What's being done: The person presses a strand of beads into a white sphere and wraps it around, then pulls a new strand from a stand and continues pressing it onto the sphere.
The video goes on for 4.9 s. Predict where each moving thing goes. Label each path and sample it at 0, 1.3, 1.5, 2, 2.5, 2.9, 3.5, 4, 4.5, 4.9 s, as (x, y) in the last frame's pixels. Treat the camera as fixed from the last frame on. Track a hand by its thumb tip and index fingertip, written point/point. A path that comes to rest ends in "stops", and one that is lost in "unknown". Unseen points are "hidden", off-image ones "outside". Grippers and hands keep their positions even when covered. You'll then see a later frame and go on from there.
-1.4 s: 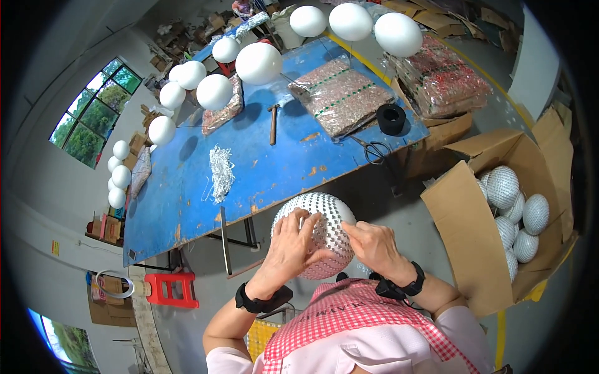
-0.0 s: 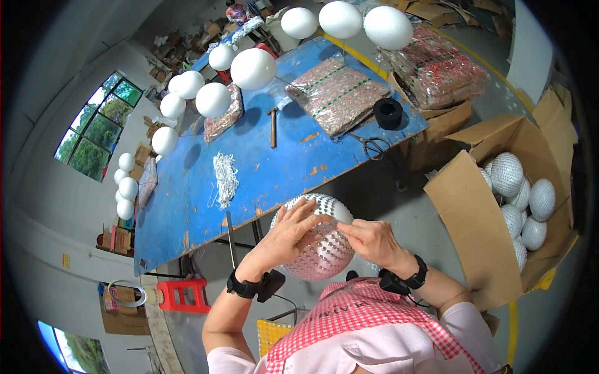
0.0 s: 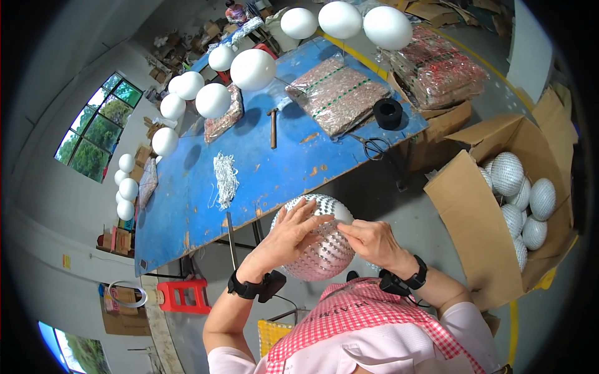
left hand: (318, 242)/(330, 217) (326, 236)/(321, 210) (321, 243)/(320, 214) (320, 239)/(312, 215) (323, 248)/(326, 218) (320, 243)/(330, 221) (320, 240)/(323, 216) (323, 241)/(327, 214) (319, 229)/(326, 208) (309, 218)/(318, 207)
right hand: (348, 236)/(341, 226) (350, 239)/(342, 228) (348, 240)/(341, 227) (352, 248)/(343, 237) (355, 243)/(341, 232) (355, 239)/(339, 227) (347, 236)/(334, 224) (346, 235)/(333, 222) (346, 234)/(334, 222) (351, 231)/(341, 221)

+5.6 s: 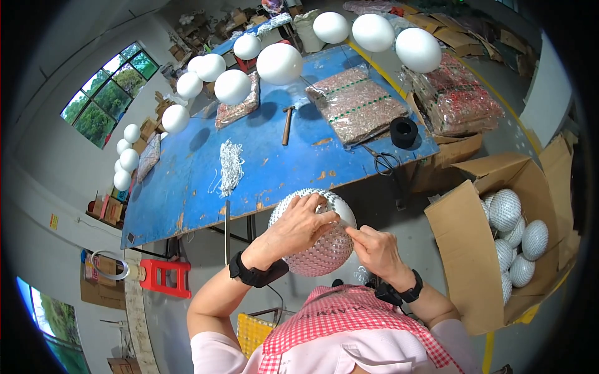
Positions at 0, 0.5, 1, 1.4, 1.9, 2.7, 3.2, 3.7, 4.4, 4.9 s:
left hand: (330, 229)/(335, 220) (328, 229)/(336, 219) (330, 232)/(339, 215) (334, 228)/(343, 214) (336, 229)/(344, 214) (335, 217)/(345, 212) (334, 230)/(340, 208) (333, 242)/(342, 212) (329, 246)/(330, 219) (332, 253)/(330, 206)

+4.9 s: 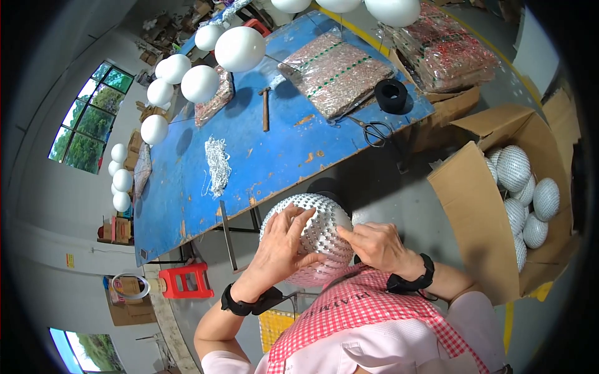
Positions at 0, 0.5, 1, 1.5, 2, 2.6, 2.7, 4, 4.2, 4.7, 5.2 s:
silver bead strand: (336, 229) (334, 229) (338, 236) (340, 234) (334, 238) (337, 240) (337, 240) (345, 238) (336, 234) (331, 233) (399, 219)
left hand: (322, 260)/(312, 211) (322, 259)/(323, 220) (318, 254)/(314, 223) (329, 263)/(331, 225) (313, 250)/(322, 228) (317, 248)/(333, 231) (316, 248)/(333, 231) (318, 252)/(328, 229) (317, 250)/(327, 229) (316, 242)/(328, 225) (317, 241)/(329, 227)
right hand: (354, 242)/(342, 230) (350, 243)/(339, 230) (359, 248)/(344, 235) (356, 248)/(346, 235) (350, 251)/(340, 239) (350, 251)/(342, 240) (351, 251)/(342, 239) (353, 241)/(346, 228) (351, 243)/(341, 235) (349, 244)/(336, 237) (447, 218)/(447, 218)

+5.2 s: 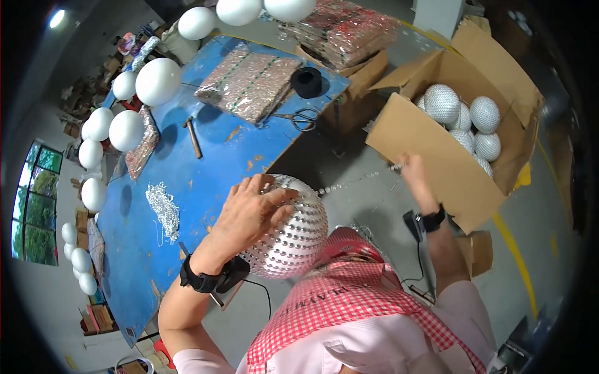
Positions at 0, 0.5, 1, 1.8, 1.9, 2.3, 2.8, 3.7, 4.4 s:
silver bead strand: (357, 180) (398, 159) (355, 160) (321, 187) (313, 196) (338, 180) (321, 207) (308, 207) (307, 201)
left hand: (290, 211)/(295, 194) (288, 210)/(291, 194) (294, 216)/(296, 195) (301, 231)/(299, 202) (302, 229)/(299, 200) (306, 231)/(302, 204) (309, 231)/(300, 201) (306, 230)/(294, 209) (309, 234)/(283, 199)
right hand: (400, 157)/(400, 158) (479, 76)/(448, 65) (377, 131)/(375, 136) (337, 197)/(319, 176) (323, 208)/(306, 193) (351, 168)/(350, 176) (327, 208)/(320, 199) (310, 204)/(319, 204) (309, 198)/(314, 196)

